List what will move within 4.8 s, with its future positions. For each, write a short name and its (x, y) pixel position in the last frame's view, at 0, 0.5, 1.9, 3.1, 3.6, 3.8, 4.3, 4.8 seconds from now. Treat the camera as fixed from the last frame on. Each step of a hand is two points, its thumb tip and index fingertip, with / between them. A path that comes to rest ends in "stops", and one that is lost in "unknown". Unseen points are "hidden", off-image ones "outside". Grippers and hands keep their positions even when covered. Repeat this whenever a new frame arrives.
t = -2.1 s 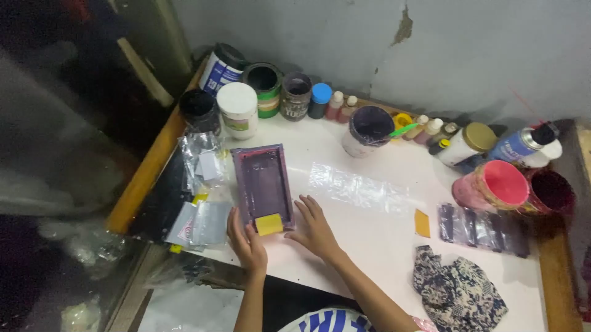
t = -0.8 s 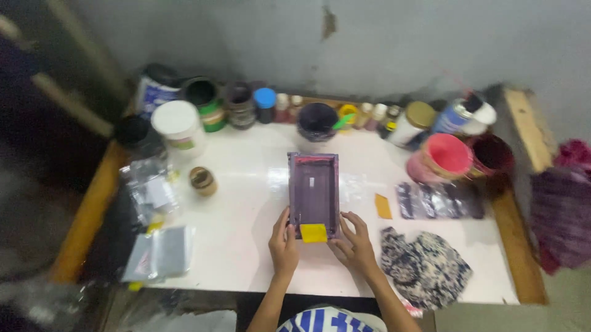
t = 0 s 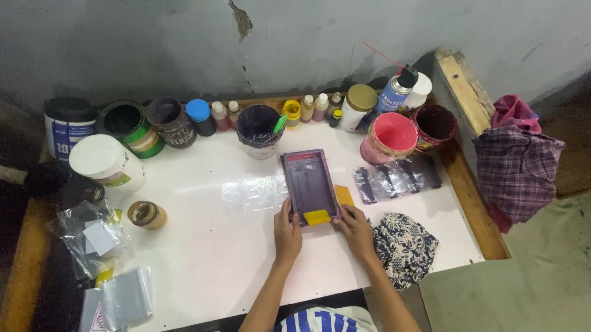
green-handled ink spatula: (278, 127) (278, 127) (280, 120) (291, 140) (344, 187) (338, 201) stops
right hand: (334, 221)/(339, 206) (334, 222)/(338, 206) (273, 111)/(279, 118) (318, 147)/(313, 142) (366, 201)/(360, 194) (356, 216)/(351, 210) stops

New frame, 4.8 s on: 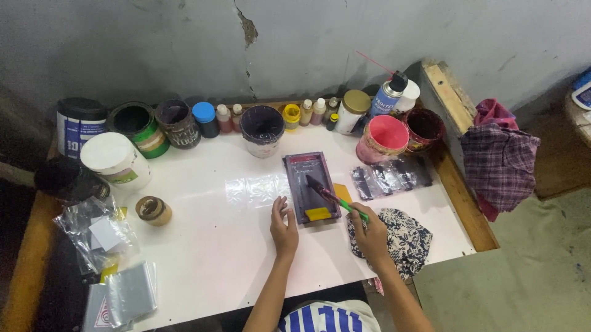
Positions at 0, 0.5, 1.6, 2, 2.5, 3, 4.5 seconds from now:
yellow squeegee: (318, 214) (318, 214) (318, 214) (317, 215) (313, 213) (314, 207) (310, 197)
green-handled ink spatula: (336, 198) (342, 197) (282, 134) (277, 135) stops
left hand: (289, 210)/(279, 199) (289, 210)/(279, 199) (290, 211)/(279, 198) (321, 224)/(285, 185) (324, 230)/(291, 184) (323, 223)/(294, 185) (320, 221)/(295, 187)
right hand: (353, 210)/(349, 206) (363, 206)/(356, 202) (289, 138)/(297, 131) (314, 203)/(311, 192) (316, 223)/(313, 213) (316, 212)/(312, 209) (317, 199)/(309, 196)

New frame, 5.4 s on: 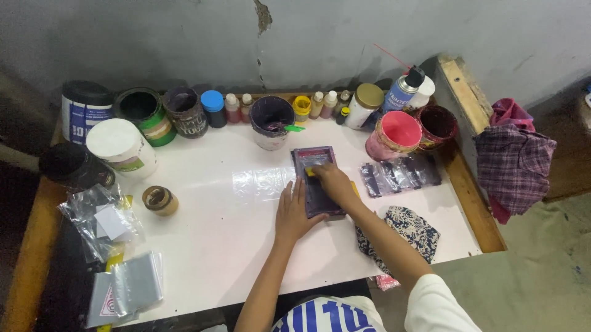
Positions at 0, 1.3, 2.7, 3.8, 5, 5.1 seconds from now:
yellow squeegee: (312, 172) (313, 176) (315, 186) (313, 175) (313, 169) (313, 174)
right hand: (317, 174)/(311, 171) (323, 176)/(315, 176) (325, 189)/(316, 185) (323, 176)/(313, 173) (321, 170)/(312, 169) (323, 176)/(312, 173)

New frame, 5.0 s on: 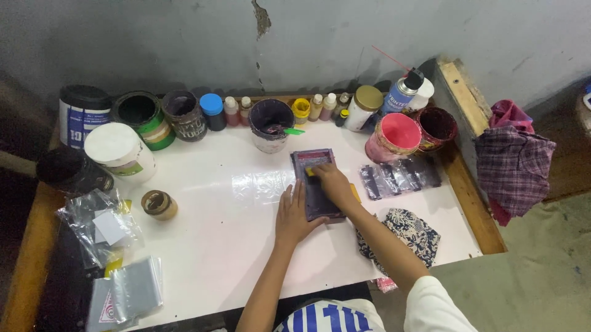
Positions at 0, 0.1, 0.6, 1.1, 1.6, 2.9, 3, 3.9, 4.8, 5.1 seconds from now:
yellow squeegee: (312, 172) (313, 177) (319, 202) (317, 165) (323, 192) (313, 189) (315, 195) (308, 173) (325, 202) (332, 193)
right hand: (320, 172)/(312, 171) (323, 178)/(312, 175) (327, 222)/(321, 201) (324, 166)/(316, 165) (333, 197)/(321, 192) (324, 194)/(312, 189) (326, 200)/(316, 194) (317, 174)/(307, 172) (332, 205)/(323, 205) (341, 196)/(331, 203)

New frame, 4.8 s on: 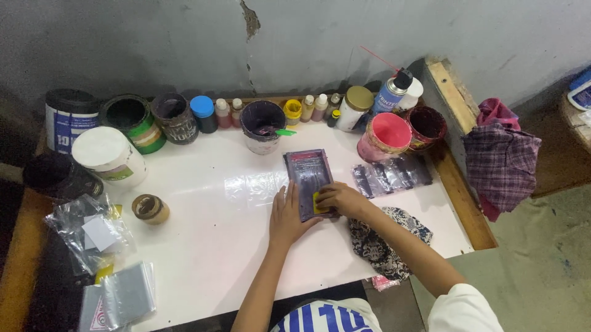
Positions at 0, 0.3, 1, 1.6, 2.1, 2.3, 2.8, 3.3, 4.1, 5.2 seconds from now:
yellow squeegee: (319, 202) (325, 193) (305, 167) (311, 198) (302, 164) (298, 162) (304, 186) (310, 196) (309, 181) (325, 212)
right hand: (325, 205)/(316, 205) (334, 196)/(324, 203) (312, 168)/(304, 166) (316, 215)/(312, 197) (307, 165)/(300, 163) (305, 162)/(299, 162) (313, 186)/(304, 186) (319, 201)/(311, 197) (319, 184)/(308, 181) (324, 215)/(321, 201)

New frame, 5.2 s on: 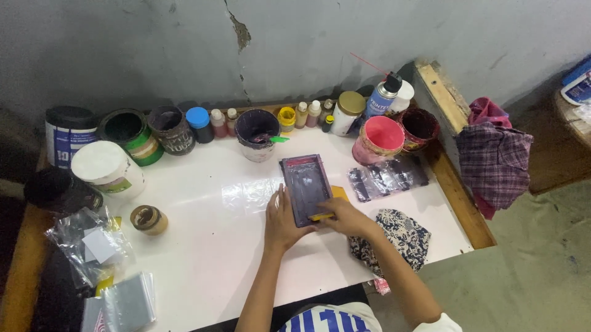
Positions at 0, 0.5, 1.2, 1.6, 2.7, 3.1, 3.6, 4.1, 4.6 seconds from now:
purple screen printing frame: (307, 190) (309, 190) (310, 189) (311, 189) (316, 183) (313, 181) (279, 192) stops
yellow squeegee: (321, 216) (322, 215) (324, 215) (327, 214) (331, 211) (325, 211) (290, 222) stops
left hand: (322, 229)/(286, 187) (286, 203)/(285, 205) (290, 201)/(286, 204) (291, 202)/(286, 204) (291, 203)/(285, 203) (278, 202)/(278, 200) (269, 208)/(259, 202) (272, 209)/(262, 200) (296, 237)/(262, 194)
right hand: (320, 219)/(317, 206) (326, 201)/(333, 197) (329, 198)/(334, 196) (329, 200)/(333, 197) (335, 196)/(338, 194) (331, 196)/(335, 193) (300, 203)/(305, 201) (303, 204)/(307, 202) (294, 222)/(295, 207)

